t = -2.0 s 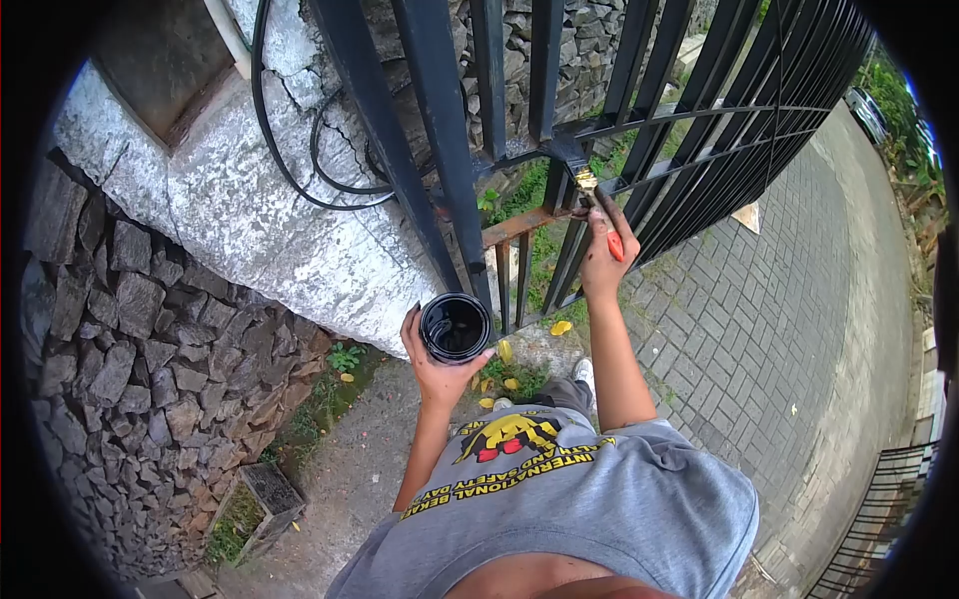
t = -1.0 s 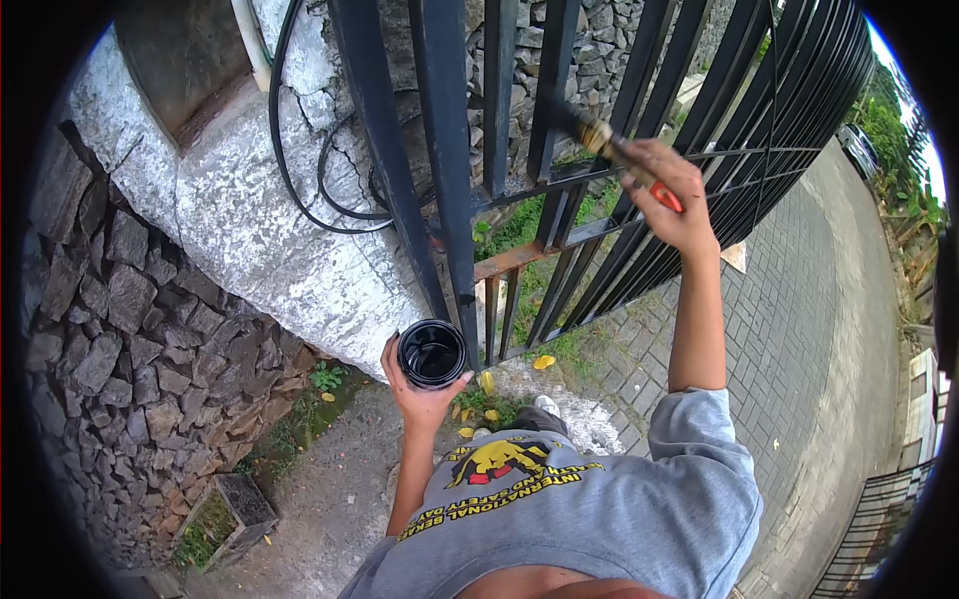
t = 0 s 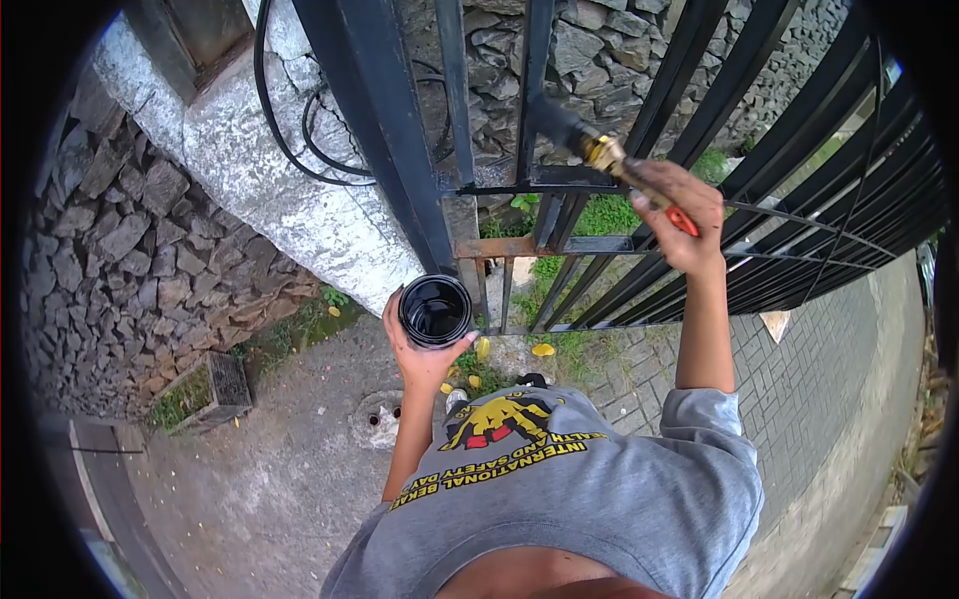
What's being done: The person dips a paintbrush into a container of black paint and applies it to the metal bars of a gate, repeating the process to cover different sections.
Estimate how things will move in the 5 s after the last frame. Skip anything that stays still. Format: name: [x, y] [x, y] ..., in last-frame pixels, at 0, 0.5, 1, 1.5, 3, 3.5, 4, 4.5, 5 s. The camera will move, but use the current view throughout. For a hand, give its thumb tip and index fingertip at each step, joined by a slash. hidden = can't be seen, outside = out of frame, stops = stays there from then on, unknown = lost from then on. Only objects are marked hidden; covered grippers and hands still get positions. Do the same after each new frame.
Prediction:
small can of black paint: [435, 313] [451, 325] [470, 333] [476, 346] [472, 385] [457, 388] [452, 369] [453, 358] [453, 355]
paintbrush with orange-tipped handle: [617, 165] [612, 166] [614, 152] [609, 161] [620, 175] [632, 82] [644, 87] [653, 88] [674, 25]
left hand: [472, 334]/[403, 292] [491, 339]/[418, 308] [508, 346]/[433, 317] [512, 358]/[439, 332] [509, 395]/[434, 374] [498, 396]/[420, 377] [490, 380]/[413, 360] [489, 372]/[416, 348] [493, 369]/[418, 343]
right hand: [633, 201]/[633, 179] [635, 202]/[628, 180] [635, 196]/[623, 167] [631, 202]/[618, 172] [646, 198]/[629, 167] [659, 132]/[649, 99] [677, 122]/[672, 88] [688, 113]/[683, 82] [717, 46]/outside

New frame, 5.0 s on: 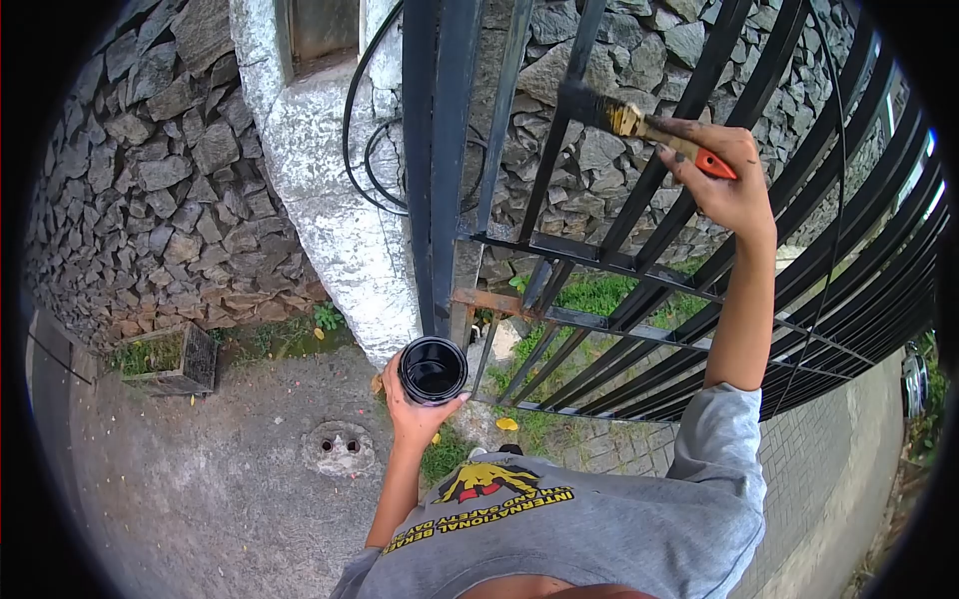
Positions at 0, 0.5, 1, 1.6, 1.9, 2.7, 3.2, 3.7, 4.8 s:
paintbrush with orange-tipped handle: [646, 129] [662, 94] [680, 51] outside outside outside hidden hidden hidden
right hand: [673, 144]/[669, 110] [684, 120]/[680, 87] [703, 76]/[693, 41] outside outside outside unknown

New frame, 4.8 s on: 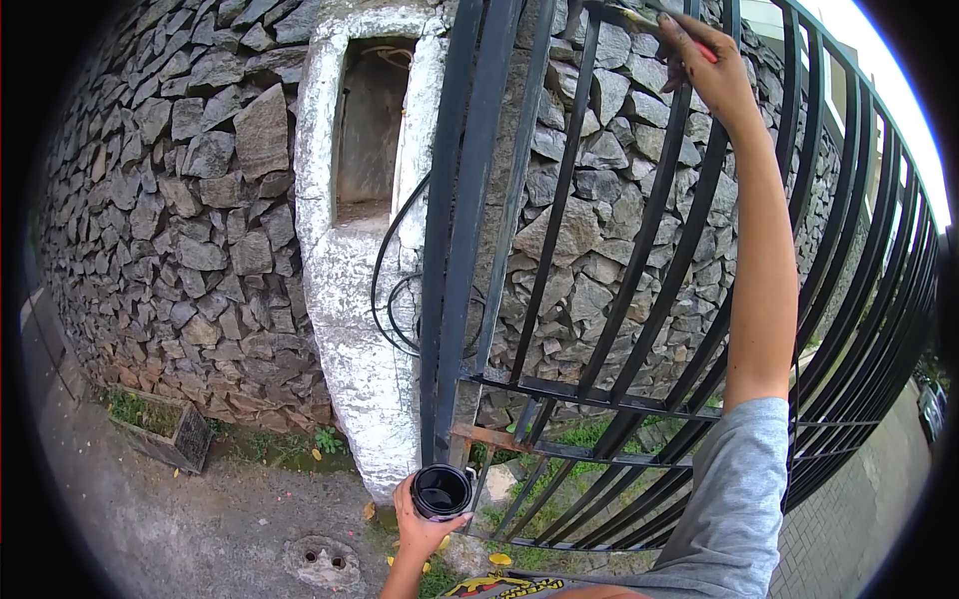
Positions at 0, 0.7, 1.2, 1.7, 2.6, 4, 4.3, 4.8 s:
small can of black paint: [441, 493] [438, 483] [450, 468] [451, 464] [438, 484] [429, 507] [426, 517] [427, 542]
paintbrush with orange-tipped handle: [652, 27] [664, 23] [662, 27] [653, 83] [641, 155] [580, 336] [556, 387] [554, 436]
left hand: [467, 516]/[411, 475] [465, 506]/[410, 466] [472, 491]/[424, 452] [474, 486]/[427, 447] [463, 506]/[415, 465] [453, 529]/[407, 488] [451, 540]/[403, 497] [455, 567]/[409, 525]
right hand: [662, 40]/[659, 23] [691, 38]/[683, 30] [689, 44]/[682, 34] [670, 102]/[665, 84] [666, 172]/[660, 150] [588, 365]/[591, 344] [566, 414]/[567, 395] [563, 455]/[566, 442]

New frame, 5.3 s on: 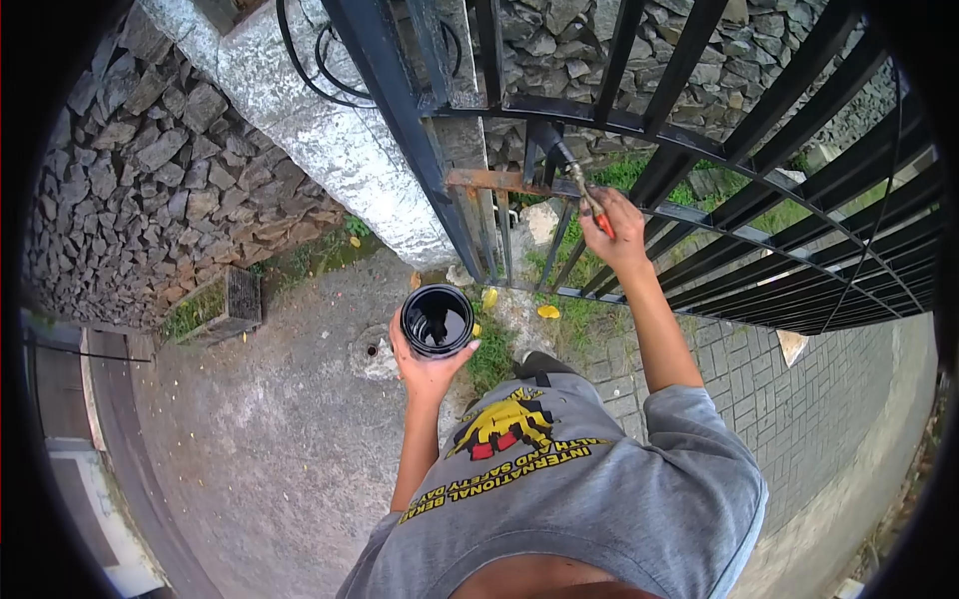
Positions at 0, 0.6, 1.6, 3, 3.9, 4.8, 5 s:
small can of black paint: [437, 322] [471, 305] [480, 307] [486, 299] [498, 278] [504, 288] hidden
paintbrush with orange-tipped handle: [577, 178] [568, 178] [552, 218] [567, 210] [567, 295] [547, 289] [543, 295]
left hand: [469, 343]/[406, 306] [512, 325]/[442, 290] [520, 326]/[450, 296] [526, 319]/[456, 285] [519, 304]/[466, 257] [526, 311]/[473, 265] unknown
right hand: [581, 213]/[585, 196] [579, 226]/[581, 198] [561, 247]/[564, 233] [580, 230]/[578, 212] [588, 309]/[577, 290] [556, 306]/[547, 286] [554, 305]/[548, 292]

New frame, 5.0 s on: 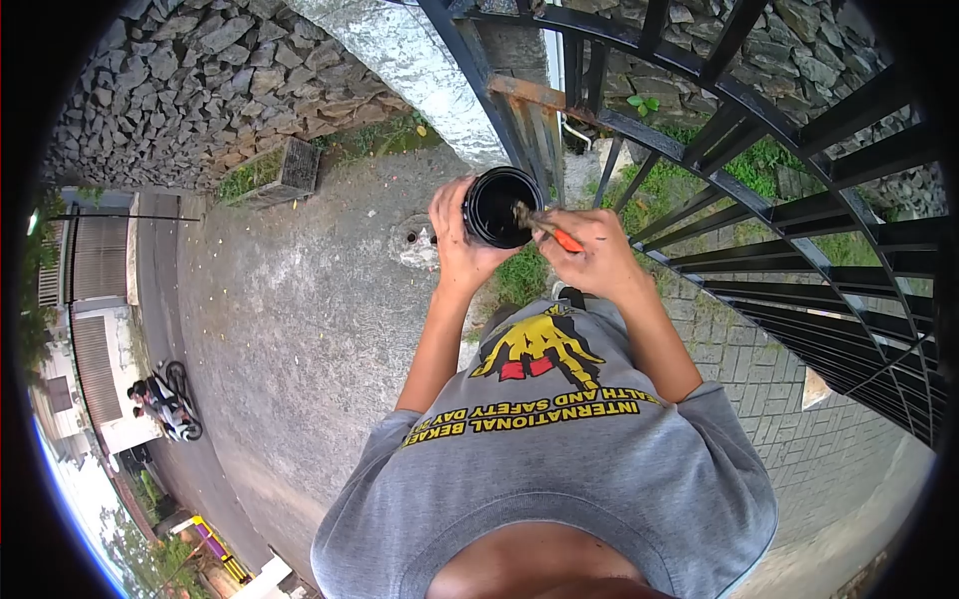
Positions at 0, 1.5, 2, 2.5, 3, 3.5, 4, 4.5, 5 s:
small can of black paint: hidden [484, 203] [471, 201] [478, 202] [483, 205] [487, 202] [494, 174] [450, 143] [429, 135]
paintbrush with orange-tipped handle: [536, 223] [582, 117] [583, 117] [581, 140] [587, 137] [579, 141] [605, 162] [520, 127] [505, 98]
right hand: [545, 237]/[543, 222] [572, 140]/[587, 116] [572, 139]/[586, 121] [569, 156]/[582, 141] [572, 155]/[586, 143] [568, 159]/[578, 145] [600, 183]/[611, 170] [510, 146]/[527, 136] [492, 117]/[505, 105]

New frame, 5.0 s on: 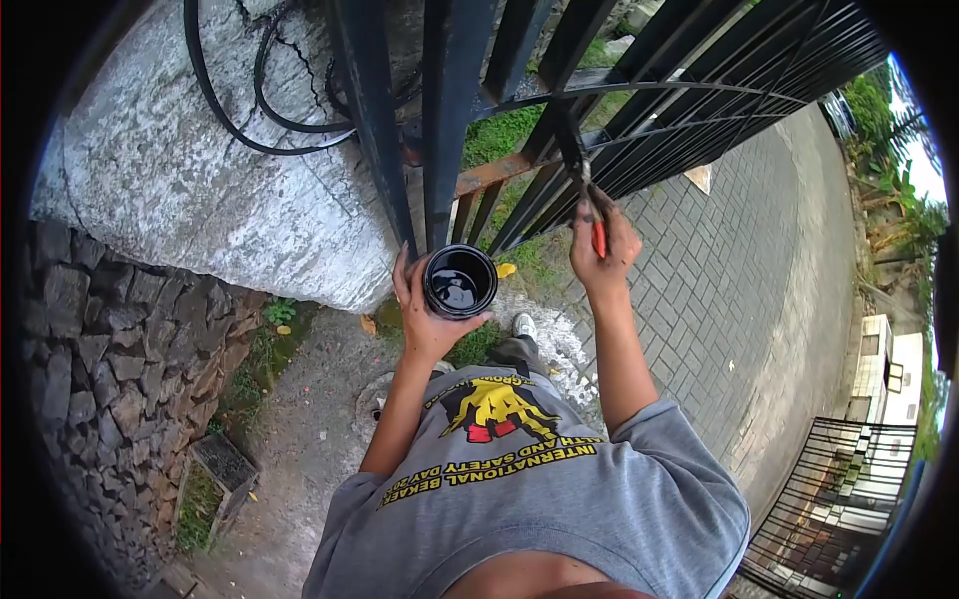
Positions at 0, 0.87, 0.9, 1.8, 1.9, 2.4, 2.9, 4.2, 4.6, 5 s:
small can of black paint: [458, 283] [445, 292] [444, 292] [441, 299] [438, 298] [445, 304] [450, 308] [446, 317] [455, 320] [456, 318]
paintbrush with orange-tipped handle: [583, 180] [601, 152] [600, 152] [596, 158] [588, 167] [579, 179] [578, 183] [610, 194] [566, 200] [570, 198]
left hand: [488, 314]/[435, 259] [474, 320]/[420, 266] [474, 320]/[419, 266] [469, 325]/[413, 274] [468, 325]/[411, 275] [474, 331]/[415, 280] [477, 334]/[422, 285] [475, 341]/[415, 294] [483, 344]/[424, 294] [486, 343]/[426, 293]
right hand: [583, 204]/[593, 185] [591, 172]/[603, 152] [588, 176]/[601, 156] [588, 183]/[603, 159] [584, 189]/[598, 164] [579, 193]/[583, 181] [572, 205]/[578, 190] [609, 203]/[611, 195] [581, 205]/[574, 202] [591, 206]/[583, 203]

